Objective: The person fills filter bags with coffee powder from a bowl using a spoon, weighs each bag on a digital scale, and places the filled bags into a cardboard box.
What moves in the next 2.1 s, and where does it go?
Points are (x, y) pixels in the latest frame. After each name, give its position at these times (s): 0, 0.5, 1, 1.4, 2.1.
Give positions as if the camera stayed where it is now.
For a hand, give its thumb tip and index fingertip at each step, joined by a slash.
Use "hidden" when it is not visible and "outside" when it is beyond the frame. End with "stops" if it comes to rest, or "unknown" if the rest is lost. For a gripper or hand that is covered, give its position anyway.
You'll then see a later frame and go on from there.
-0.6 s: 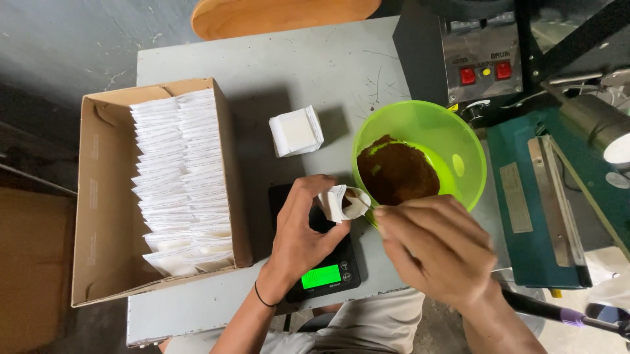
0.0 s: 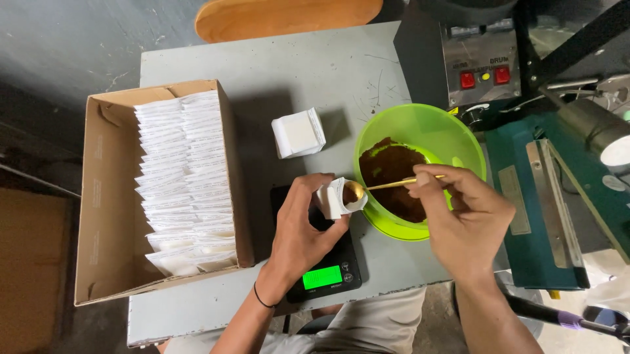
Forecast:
white filter bag: (342, 198) (320, 206) (316, 212) (308, 216) (317, 211)
gold metal spoon: (391, 184) (405, 167) (388, 179) (384, 180) (399, 191)
left hand: (344, 214)/(332, 183) (320, 221)/(311, 190) (330, 229)/(305, 187) (292, 229)/(282, 194) (323, 229)/(296, 184)
right hand: (420, 178)/(417, 168) (421, 165)/(418, 161) (406, 173)/(402, 169) (404, 171)/(398, 167) (416, 196)/(408, 192)

